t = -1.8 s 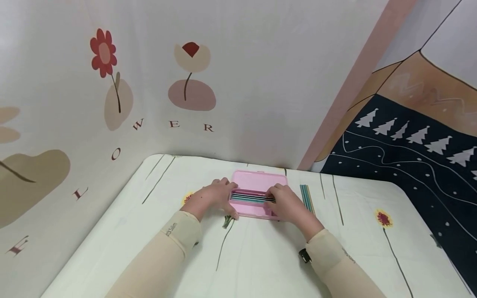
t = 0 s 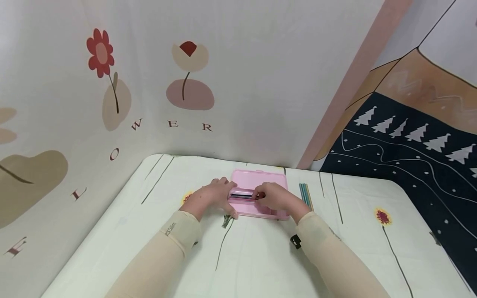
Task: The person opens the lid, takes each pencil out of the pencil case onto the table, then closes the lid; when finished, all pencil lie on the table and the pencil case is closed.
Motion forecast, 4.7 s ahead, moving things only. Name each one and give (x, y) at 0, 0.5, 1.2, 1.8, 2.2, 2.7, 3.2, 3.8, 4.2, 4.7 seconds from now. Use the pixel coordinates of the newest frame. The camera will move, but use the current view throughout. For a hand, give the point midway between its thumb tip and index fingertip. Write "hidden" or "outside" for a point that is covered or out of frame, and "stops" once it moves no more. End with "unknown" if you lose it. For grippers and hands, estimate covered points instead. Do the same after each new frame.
red pencil: (253, 195) (255, 195) (260, 198) (283, 198) (304, 204) (319, 210) (317, 208) stops
right hand: (249, 203) (248, 202) (256, 202) (275, 196) (294, 199) (311, 205) (309, 203) stops

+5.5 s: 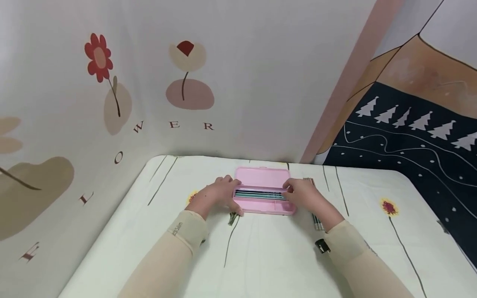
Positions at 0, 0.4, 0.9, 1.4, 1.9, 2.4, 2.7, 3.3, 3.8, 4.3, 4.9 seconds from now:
gray-blue pencil: hidden hidden hidden hidden (260, 195) (259, 195) (259, 195) (261, 194) (269, 192) (286, 191) (321, 198)
right hand: (276, 192) (261, 198) (254, 201) (254, 200) (253, 200) (252, 201) (252, 200) (252, 199) (262, 193) (277, 186) (312, 191)

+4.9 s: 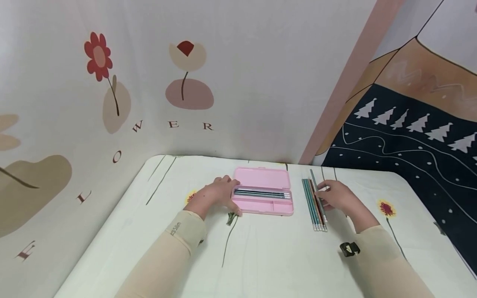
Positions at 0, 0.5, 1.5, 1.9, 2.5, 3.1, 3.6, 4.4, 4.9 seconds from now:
yellow pencil: hidden hidden hidden hidden hidden hidden (253, 194) (255, 190) (265, 192)
right hand: (310, 192) (316, 200) (314, 197) (287, 192) (257, 200) (253, 202) (253, 201) (252, 199) (260, 194)

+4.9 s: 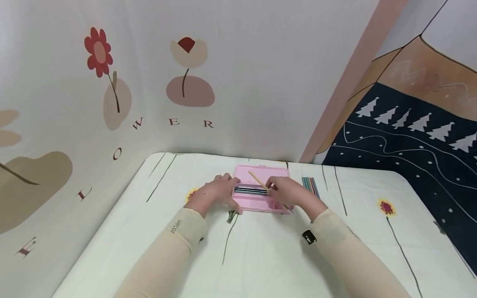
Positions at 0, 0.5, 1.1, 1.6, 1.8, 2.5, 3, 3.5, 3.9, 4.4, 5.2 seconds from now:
yellow pencil: (270, 192) (288, 194) (321, 198) (323, 200) (323, 201) (322, 206) stops
right hand: (260, 193) (275, 193) (310, 193) (316, 196) (316, 196) (314, 189) (277, 188) (256, 194) (252, 195) (251, 199) (249, 198)

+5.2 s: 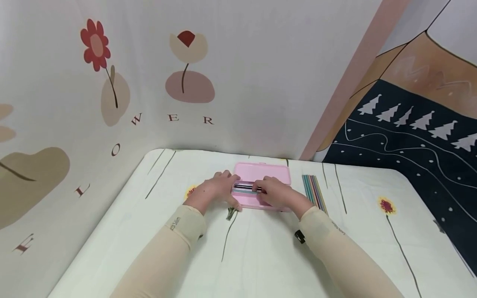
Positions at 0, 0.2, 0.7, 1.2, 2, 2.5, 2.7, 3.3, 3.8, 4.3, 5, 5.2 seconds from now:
green pencil: (258, 192) (258, 192) (267, 192) (279, 190) (316, 196) (330, 200) (330, 201) (331, 201) (326, 197) stops
right hand: (249, 195) (249, 195) (254, 193) (267, 190) (304, 192) (318, 194) (318, 194) (318, 195) (317, 192) (278, 190) (254, 194) (254, 195)

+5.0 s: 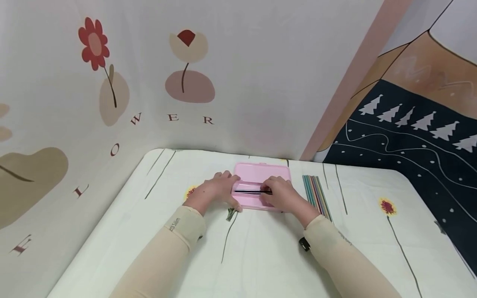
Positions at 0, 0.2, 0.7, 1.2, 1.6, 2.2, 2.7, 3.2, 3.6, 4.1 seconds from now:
black pencil: hidden hidden hidden hidden (259, 192) (260, 193) (263, 193) (279, 192) (298, 193) (329, 200)
right hand: (254, 194) (254, 196) (255, 196) (254, 198) (254, 197) (253, 195) (256, 194) (269, 192) (290, 192) (319, 197)

